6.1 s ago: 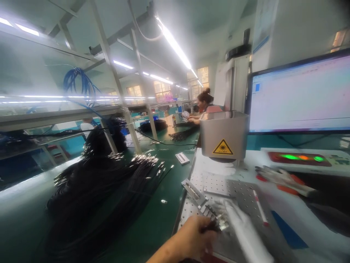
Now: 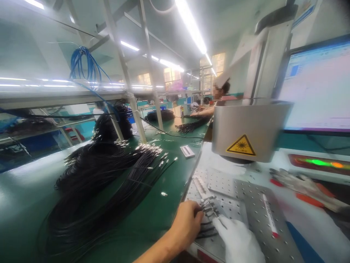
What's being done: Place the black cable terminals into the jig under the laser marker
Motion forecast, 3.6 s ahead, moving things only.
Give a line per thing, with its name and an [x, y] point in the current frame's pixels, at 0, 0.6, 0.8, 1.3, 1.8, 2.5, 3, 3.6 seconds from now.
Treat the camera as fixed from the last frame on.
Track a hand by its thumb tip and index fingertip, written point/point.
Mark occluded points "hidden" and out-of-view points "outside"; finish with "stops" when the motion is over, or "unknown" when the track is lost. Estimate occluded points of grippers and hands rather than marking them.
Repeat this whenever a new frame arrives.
left hand: [199, 214]/[198, 220] [201, 221]/[199, 225] [201, 222]/[200, 225] [202, 221]/[203, 225] [196, 214]/[196, 213] [199, 218]/[204, 217] [203, 219]/[204, 215] [197, 212]/[202, 215]

